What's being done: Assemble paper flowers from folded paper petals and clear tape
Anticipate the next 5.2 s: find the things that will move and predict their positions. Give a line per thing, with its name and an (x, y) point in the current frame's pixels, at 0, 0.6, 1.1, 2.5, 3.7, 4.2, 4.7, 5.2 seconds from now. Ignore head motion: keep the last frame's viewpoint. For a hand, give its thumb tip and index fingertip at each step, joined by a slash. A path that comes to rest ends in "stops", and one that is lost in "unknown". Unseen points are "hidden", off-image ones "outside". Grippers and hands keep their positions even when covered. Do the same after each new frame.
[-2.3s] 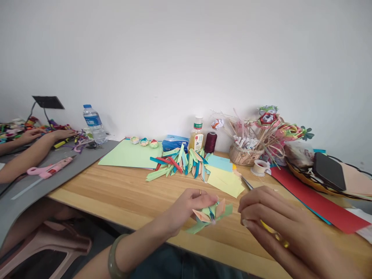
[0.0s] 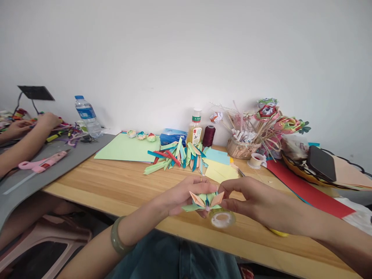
multicolored folded paper flower: (205, 201) (205, 203) (199, 196) (205, 184) (210, 182) stops
small roll of clear tape: (222, 219) (220, 221) (220, 205) (208, 173) (220, 179) (220, 181) (213, 171) (209, 161)
scissors with red and yellow handles: (243, 174) (243, 174) (243, 174) (259, 190) (246, 199) (241, 196) (248, 187) (255, 177)
left hand: (220, 187)/(215, 197) (221, 190)/(215, 199) (210, 182)/(214, 189) (210, 171)/(208, 180) (221, 171)/(220, 183) (221, 171)/(222, 183) (212, 162)/(214, 174) (211, 157)/(213, 160)
right hand: (220, 198)/(219, 211) (220, 205)/(215, 214) (214, 205)/(212, 199) (273, 209)/(266, 205) (254, 214)/(253, 205) (252, 205)/(250, 201) unknown

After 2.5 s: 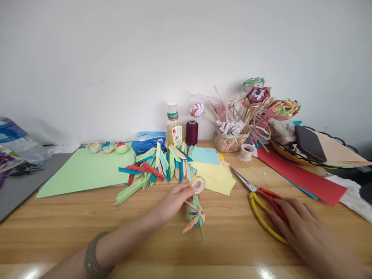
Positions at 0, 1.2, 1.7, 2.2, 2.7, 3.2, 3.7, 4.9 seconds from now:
multicolored folded paper flower: (195, 214) (201, 217) (201, 217) (201, 217) (203, 222) (191, 161) (178, 149) (174, 137)
small roll of clear tape: (198, 184) (213, 192) (214, 196) (203, 181) (196, 168) (211, 178) stops
scissors with red and yellow handles: (259, 195) (250, 218) (243, 215) (249, 203) (257, 190) stops
left hand: (199, 186)/(199, 196) (213, 190)/(214, 200) (213, 190)/(216, 199) (199, 175)/(204, 185) (198, 165)/(201, 167) (204, 172)/(200, 154) (195, 161)/(194, 147) (184, 151)/(186, 139)
right hand: (277, 215)/(267, 206) (259, 227)/(256, 216) (254, 216)/(252, 211) unknown

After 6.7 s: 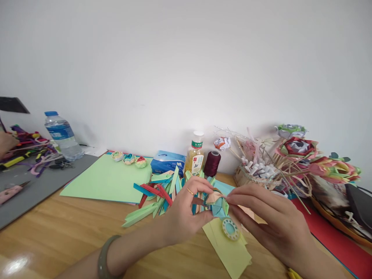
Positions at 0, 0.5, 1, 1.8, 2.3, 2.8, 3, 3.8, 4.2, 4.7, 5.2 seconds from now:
multicolored folded paper flower: (216, 203) (220, 215) (221, 226) (219, 238) (221, 246) (223, 253) (222, 257) (219, 246) (219, 249) (218, 247) (214, 240)
left hand: (217, 214)/(214, 197) (215, 219)/(218, 207) (226, 241)/(218, 215) (227, 220)/(219, 215) (229, 224)/(218, 216) (229, 233)/(214, 222) (230, 235)/(216, 223) (226, 230)/(214, 218) (223, 233)/(214, 221) (220, 228)/(214, 218) (214, 224)/(211, 217)
right hand: (233, 204)/(226, 205) (240, 221)/(235, 231) (242, 226)/(237, 231) (226, 221)/(235, 231) (220, 224)/(230, 234) (223, 231)/(229, 237) (227, 234)/(227, 237) (221, 223)/(226, 232) (222, 225)/(225, 234) (222, 225)/(229, 234) (223, 222)/(228, 231)

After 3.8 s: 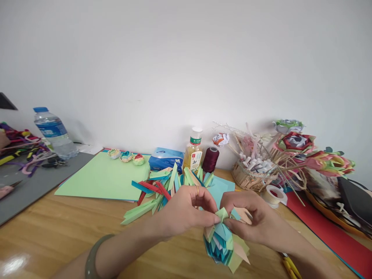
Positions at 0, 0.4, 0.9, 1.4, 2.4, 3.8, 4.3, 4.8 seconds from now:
multicolored folded paper flower: (219, 239) (219, 243) (218, 240) (214, 235) (213, 226) (213, 238) (210, 236) (209, 231)
left hand: (226, 225)/(214, 213) (223, 227)/(214, 215) (220, 222)/(214, 212) (214, 219)/(211, 212) (217, 212)/(212, 207) (214, 222)/(210, 214) (212, 218)/(209, 213) (203, 211)/(204, 215)
right hand: (221, 217)/(226, 226) (222, 219)/(224, 228) (222, 220)/(229, 228) (222, 216)/(228, 225) (221, 209)/(222, 221) (222, 218)/(227, 223) (221, 218)/(225, 223) (216, 210)/(213, 212)

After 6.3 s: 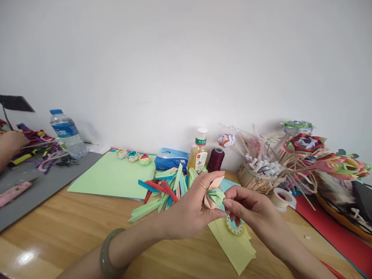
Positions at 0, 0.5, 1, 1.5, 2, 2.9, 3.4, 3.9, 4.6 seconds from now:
multicolored folded paper flower: (214, 197) (215, 200) (214, 199) (213, 206) (216, 200) (223, 216) (225, 231) (225, 239) (219, 229)
left hand: (228, 215)/(225, 174) (232, 226)/(226, 179) (220, 211)/(222, 173) (218, 218)/(225, 172) (223, 210)/(223, 177) (224, 203)/(222, 205) (228, 210)/(220, 205) (229, 217)/(219, 209) (223, 208)/(215, 204)
right hand: (221, 199)/(225, 211) (222, 202)/(226, 212) (219, 201)/(223, 204) (221, 203)/(224, 204) (226, 202)/(219, 200) (228, 206)/(229, 208) (226, 208)/(231, 215) (224, 213)/(228, 217) (220, 205)/(226, 215)

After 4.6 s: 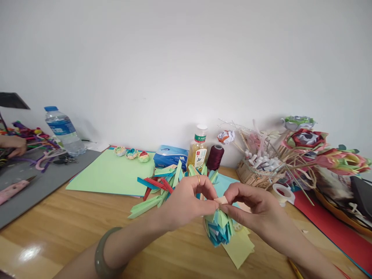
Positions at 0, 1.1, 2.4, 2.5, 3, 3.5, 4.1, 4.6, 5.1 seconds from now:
multicolored folded paper flower: (219, 225) (209, 188) (210, 191) (210, 191) (209, 194) (210, 200) (217, 209) (217, 210) (219, 218)
left hand: (222, 204)/(214, 200) (223, 205)/(223, 171) (227, 208)/(218, 171) (227, 208)/(218, 172) (205, 183)/(217, 181) (209, 179)/(226, 189) (222, 187)/(220, 191) (224, 191)/(215, 192) (221, 201)/(218, 199)
right hand: (219, 201)/(226, 211) (237, 194)/(228, 195) (216, 198)/(222, 211) (216, 197)/(221, 211) (230, 184)/(223, 176) (226, 188)/(221, 189) (220, 188)/(224, 196) (217, 193)/(220, 195) (218, 201)/(223, 202)

